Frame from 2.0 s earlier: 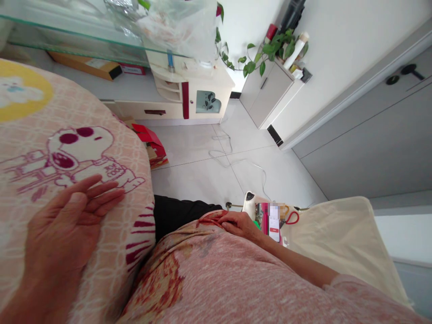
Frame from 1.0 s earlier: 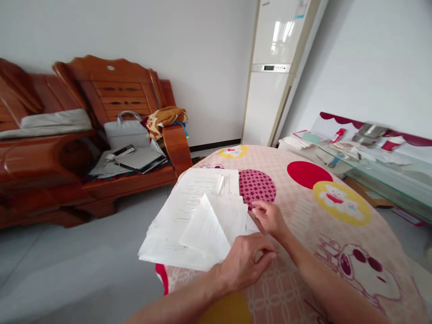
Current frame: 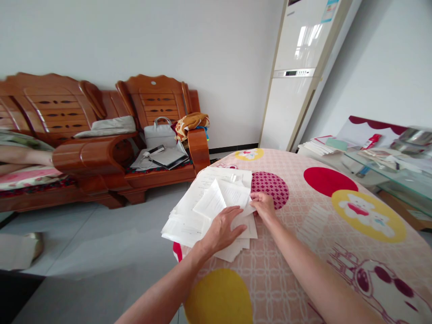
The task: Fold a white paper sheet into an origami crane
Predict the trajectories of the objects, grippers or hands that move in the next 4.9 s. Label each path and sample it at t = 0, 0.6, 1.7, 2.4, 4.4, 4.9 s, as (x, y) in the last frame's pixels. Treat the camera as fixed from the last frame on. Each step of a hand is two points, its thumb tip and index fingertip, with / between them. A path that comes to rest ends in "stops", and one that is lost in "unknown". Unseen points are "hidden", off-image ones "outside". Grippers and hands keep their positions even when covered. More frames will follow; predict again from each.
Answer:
square white paper sheet: (223, 202) (233, 200) stops
loose stack of white papers: (206, 212) (212, 210) (209, 209) (208, 202) (206, 205) (210, 200)
left hand: (243, 226)/(243, 210) (241, 250)/(247, 215) (207, 239)/(229, 230) (203, 228)/(222, 221) (196, 189)/(191, 190) (203, 182)/(199, 179)
right hand: (251, 201)/(249, 196) (287, 226)/(283, 223) stops

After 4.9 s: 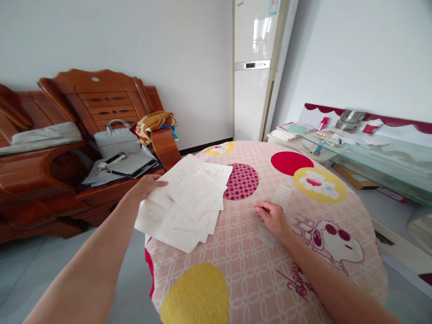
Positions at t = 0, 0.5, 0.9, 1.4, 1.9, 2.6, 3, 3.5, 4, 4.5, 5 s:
square white paper sheet: (193, 192) (193, 192) (193, 192) (202, 184) (200, 185) (200, 186) (199, 186) (230, 172) (271, 211) (268, 218) (260, 214)
loose stack of white papers: (184, 202) (191, 197) (187, 195) stops
left hand: (172, 186)/(168, 183) (197, 172)/(195, 166) (226, 190)/(221, 186) (226, 190)/(221, 186) (224, 188)/(220, 185) (219, 188)/(220, 184) (220, 189)/(221, 185) (215, 171)/(213, 157) (249, 221)/(258, 213) (247, 225)/(246, 227) (239, 218)/(244, 211)
right hand: (258, 209)/(253, 209) (258, 209)/(253, 210) (258, 209)/(253, 210) (258, 210)/(253, 210) (237, 197)/(231, 185) (230, 192)/(226, 189) (227, 185)/(226, 188) (262, 166)/(263, 167) (287, 224)/(278, 222) (281, 227)/(279, 229) (276, 217)/(270, 213)

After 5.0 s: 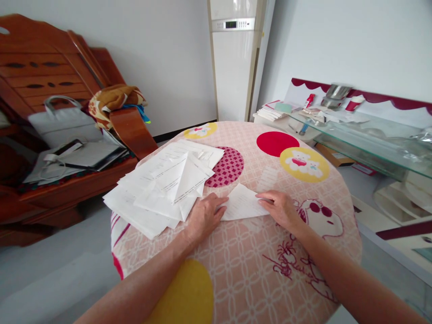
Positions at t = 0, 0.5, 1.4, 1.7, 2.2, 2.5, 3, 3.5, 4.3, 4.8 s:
left hand: (223, 206)/(228, 198) (222, 208)/(229, 202) (222, 208)/(233, 200) (229, 211)/(246, 206) (235, 215)/(252, 211) (235, 216)/(252, 209) (235, 214)/(253, 212) (223, 222)/(243, 218) (215, 220)/(219, 207) (221, 217)/(224, 215)
right hand: (261, 201)/(255, 197) (261, 202)/(255, 202) (260, 202)/(254, 201) (259, 202)/(255, 201) (263, 204)/(258, 207) (258, 210)/(255, 212) (283, 209)/(279, 213) (262, 210)/(254, 203) (267, 202)/(262, 201) (269, 202)/(268, 183)

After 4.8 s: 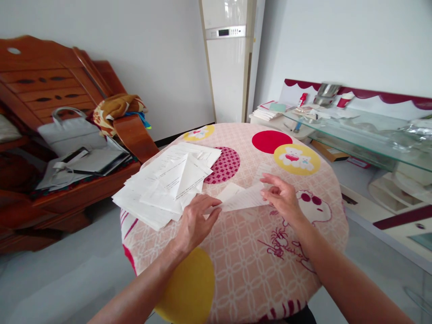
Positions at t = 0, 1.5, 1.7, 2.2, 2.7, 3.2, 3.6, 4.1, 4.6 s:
square white paper sheet: (242, 197) (246, 213) (246, 199) (245, 198) (246, 199) (246, 198) (246, 198) (248, 199) (250, 199)
left hand: (219, 207)/(222, 206) (227, 218)/(238, 215) (230, 202)/(221, 211) (229, 197)/(232, 186) (230, 196)/(235, 191) (230, 196)/(235, 190) (231, 195)/(236, 192) (239, 198)/(249, 194) (244, 203)/(250, 192)
right hand: (262, 193)/(261, 177) (267, 216)/(261, 221) (262, 207)/(273, 215) (267, 203)/(257, 194) (268, 204)/(258, 196) stops

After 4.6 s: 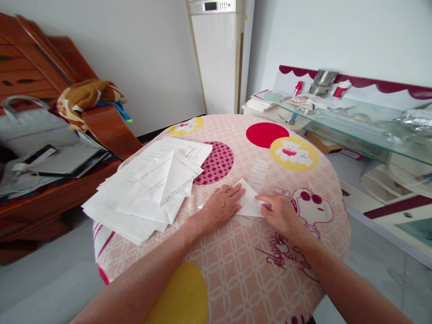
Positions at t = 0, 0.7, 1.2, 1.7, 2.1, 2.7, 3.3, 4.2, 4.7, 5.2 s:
square white paper sheet: (246, 201) (246, 201) (249, 202) (245, 198) (247, 199) (248, 200) (239, 200) (240, 204) (242, 196) (250, 210)
left hand: (240, 205)/(246, 192) (239, 205)/(245, 192) (240, 205)/(247, 193) (241, 206)/(247, 195) (240, 206)/(248, 193) (243, 210)/(248, 193) (206, 208)/(218, 194) (218, 208)/(223, 194) (220, 201)/(216, 201) (217, 212)/(216, 193)
right hand: (265, 205)/(255, 198) (265, 204)/(255, 197) (276, 211)/(266, 209) (254, 204)/(252, 209) (262, 216)/(259, 218) (262, 218)/(258, 219) (261, 219)/(256, 222) (262, 218)/(257, 204) (277, 211)/(274, 197) (271, 188)/(270, 183)

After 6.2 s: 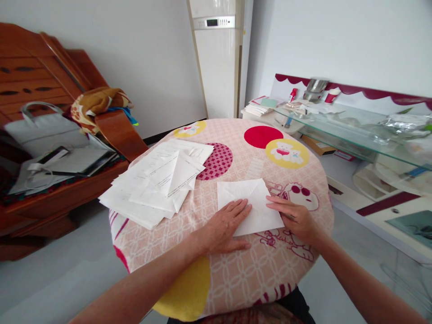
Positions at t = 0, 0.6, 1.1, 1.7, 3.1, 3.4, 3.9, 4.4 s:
square white paper sheet: (248, 206) (246, 197) (243, 194) (244, 197) stops
left hand: (250, 249)/(253, 208) (228, 206)/(230, 209) (222, 189)/(223, 178) (227, 202)/(221, 177) (221, 201)/(224, 199) stops
right hand: (282, 214)/(266, 207) (272, 202)/(266, 204) (267, 190)/(262, 179) (267, 192)/(264, 180) (265, 192)/(260, 193) stops

